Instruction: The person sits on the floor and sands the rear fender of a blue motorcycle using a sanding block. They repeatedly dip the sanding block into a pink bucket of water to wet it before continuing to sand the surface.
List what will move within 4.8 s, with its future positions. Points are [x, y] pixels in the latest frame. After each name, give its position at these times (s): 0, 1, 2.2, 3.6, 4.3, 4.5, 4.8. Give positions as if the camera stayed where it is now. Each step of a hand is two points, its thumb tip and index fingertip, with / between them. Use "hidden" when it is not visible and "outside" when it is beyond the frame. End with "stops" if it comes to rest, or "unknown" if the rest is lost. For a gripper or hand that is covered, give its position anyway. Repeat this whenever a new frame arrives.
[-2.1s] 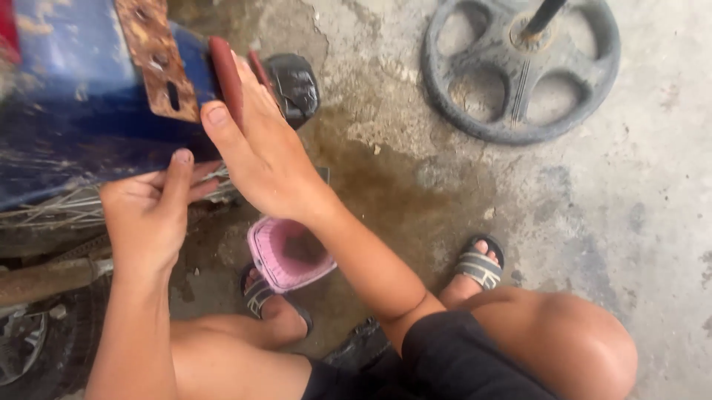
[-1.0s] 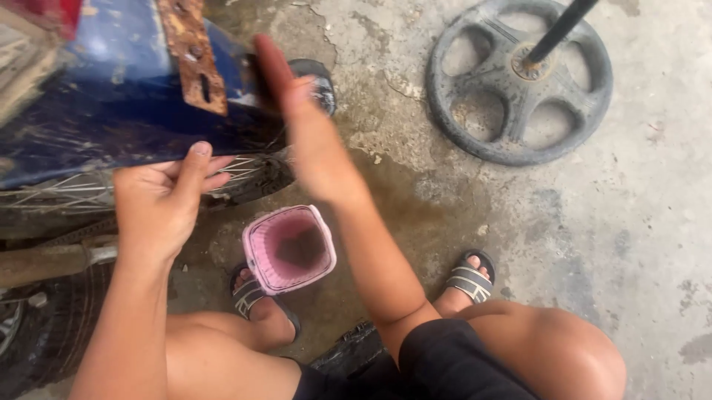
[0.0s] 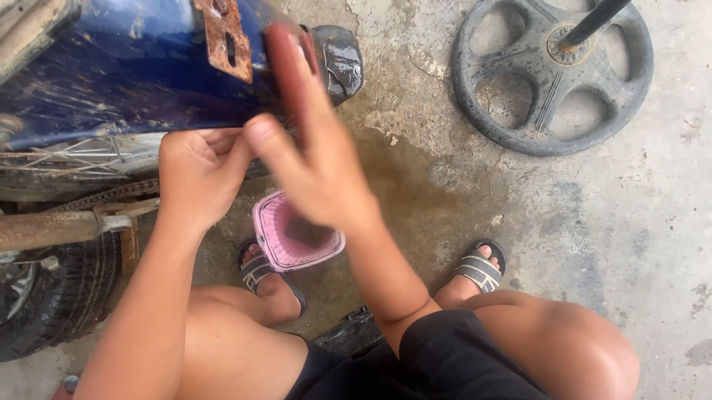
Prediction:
reddish-brown sandpaper sheet: [289, 67] [294, 41] [294, 42] [285, 41] outside outside outside
left hand: [254, 133]/[260, 139] [260, 129]/[270, 135] [268, 135]/[272, 127] [266, 125]/[273, 123] [265, 128]/[272, 132] stops
right hand: [264, 118]/[300, 28] [253, 104]/[291, 3] [305, 27]/[283, 12] outside outside outside outside

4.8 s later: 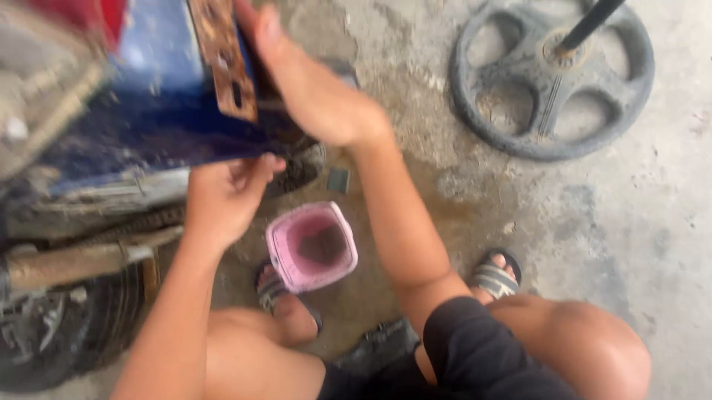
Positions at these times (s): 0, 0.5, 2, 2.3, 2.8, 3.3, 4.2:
reddish-brown sandpaper sheet: [247, 22] [255, 22] [258, 28] [249, 50] [251, 33] [252, 13] [251, 24]
left hand: [262, 158]/[270, 160] [261, 161]/[257, 140] [263, 161]/[266, 156] [265, 162]/[266, 159] [263, 160]/[267, 158] [262, 161]/[265, 161] [261, 160]/[263, 163]
right hand: [251, 4]/outside outside/[211, 15] [256, 48]/[246, 10] [261, 63]/[245, 13] [272, 39]/[236, 12] [271, 12]/[229, 0] [269, 40]/[240, 14]

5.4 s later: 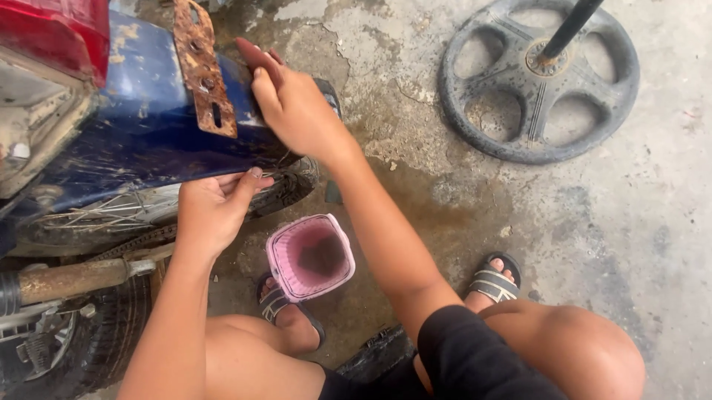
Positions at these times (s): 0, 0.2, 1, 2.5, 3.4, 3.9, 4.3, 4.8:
reddish-brown sandpaper sheet: [259, 61] [247, 59] [247, 58] [261, 54] [249, 64] [273, 114] [272, 103] [266, 104]
left hand: [255, 172]/[259, 173] [255, 171]/[260, 174] [254, 171]/[259, 175] [253, 171]/[256, 173] [262, 167]/[265, 172] [266, 166]/[272, 180] [269, 169]/[277, 175] [257, 166]/[254, 169]
right hand: [248, 75]/[229, 43] [248, 78]/[222, 38] [251, 68]/[224, 41] [277, 52]/[249, 30] [255, 49]/[249, 30] [255, 136]/[270, 69] [252, 209]/[260, 67] [230, 209]/[259, 53]

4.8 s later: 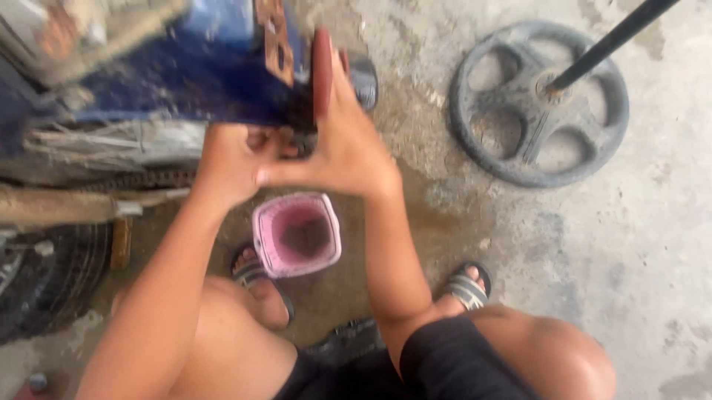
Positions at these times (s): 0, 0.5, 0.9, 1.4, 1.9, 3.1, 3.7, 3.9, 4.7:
reddish-brown sandpaper sheet: [323, 72] [326, 33] [321, 44] [325, 69] [416, 99] [395, 61] [337, 66] [346, 69] [349, 60]
left hand: [287, 133]/[283, 136] [283, 135]/[288, 131] [286, 128]/[287, 109] [286, 136]/[289, 120] [281, 138]/[281, 141] [282, 142]/[281, 146] [285, 143]/[282, 155] [275, 144]/[285, 149] [311, 180]/[306, 162]
right hand: [259, 168]/[329, 21] [262, 119]/outside [251, 123]/[320, 6] [247, 151]/[331, 28] [455, 91]/[425, 96] [372, 85]/[375, 38] [255, 141]/[319, 34] [251, 146]/[317, 32] [250, 138]/[324, 25]

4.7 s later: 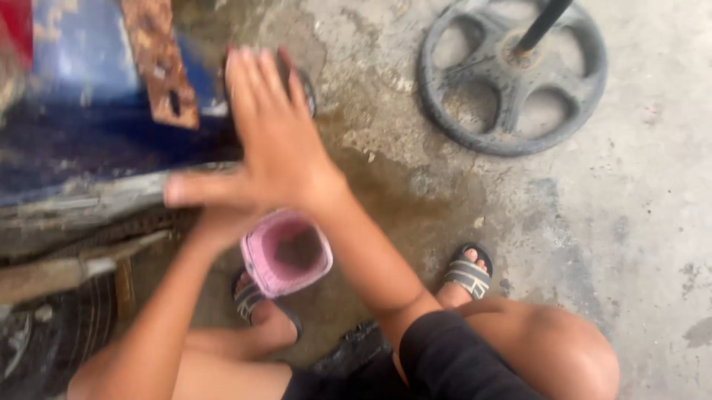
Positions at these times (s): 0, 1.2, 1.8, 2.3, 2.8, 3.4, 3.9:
reddish-brown sandpaper sheet: [267, 80] [265, 82] [286, 83] [276, 80] [290, 82] [272, 72] [269, 74]
dark gray sandpaper piece: [298, 249] [298, 249] [287, 251] [239, 239] [143, 120] [174, 77] [142, 161]
left hand: [275, 200]/[269, 182] [299, 248]/[294, 259] [288, 250]/[285, 244] [260, 234]/[247, 229] [107, 112]/[67, 168] [132, 63]/[127, 85] [96, 183]/[114, 154]
right hand: [175, 183]/[234, 47] [199, 199]/[237, 57] [209, 140]/[240, 57] [212, 161]/[225, 50] [239, 182]/[263, 56] [219, 188]/[249, 48] [227, 198]/[245, 50]

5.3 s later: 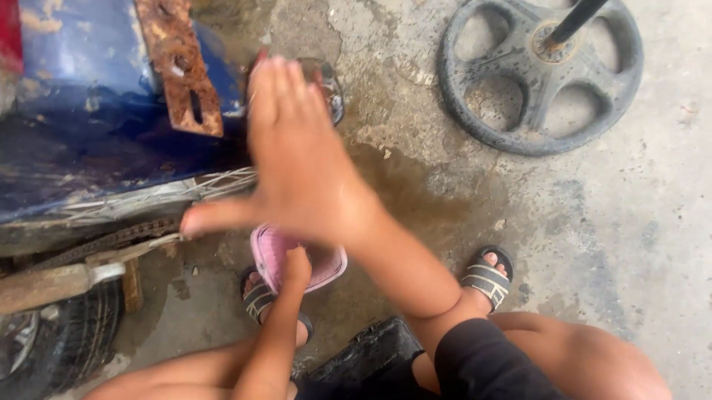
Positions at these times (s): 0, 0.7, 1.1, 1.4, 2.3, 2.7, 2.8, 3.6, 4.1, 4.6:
reddish-brown sandpaper sheet: [289, 84] [298, 76] [283, 96] [290, 79] [306, 72] [305, 76] [296, 85] [291, 78] [290, 75] [285, 77]
dark gray sandpaper piece: hidden [304, 259] [297, 257] [285, 251] [203, 209] [139, 110] [136, 99] [216, 127] [236, 203] [220, 217]
left hand: [298, 251]/[300, 246] [295, 268]/[297, 251] [297, 259]/[302, 248] [298, 255]/[300, 243] [195, 234]/[207, 216] [121, 134]/[85, 180] [110, 122]/[130, 125] [142, 175]/[205, 129] [209, 197]/[225, 181] [185, 203]/[186, 217]
right hand: [184, 228]/[257, 61] [215, 199]/[274, 52] [205, 233]/[260, 71] [214, 207]/[264, 56] [247, 183]/[281, 50] [248, 185]/[277, 46] [241, 195]/[273, 54] [239, 191]/[265, 45] [234, 196]/[261, 41] [202, 193]/[260, 38]

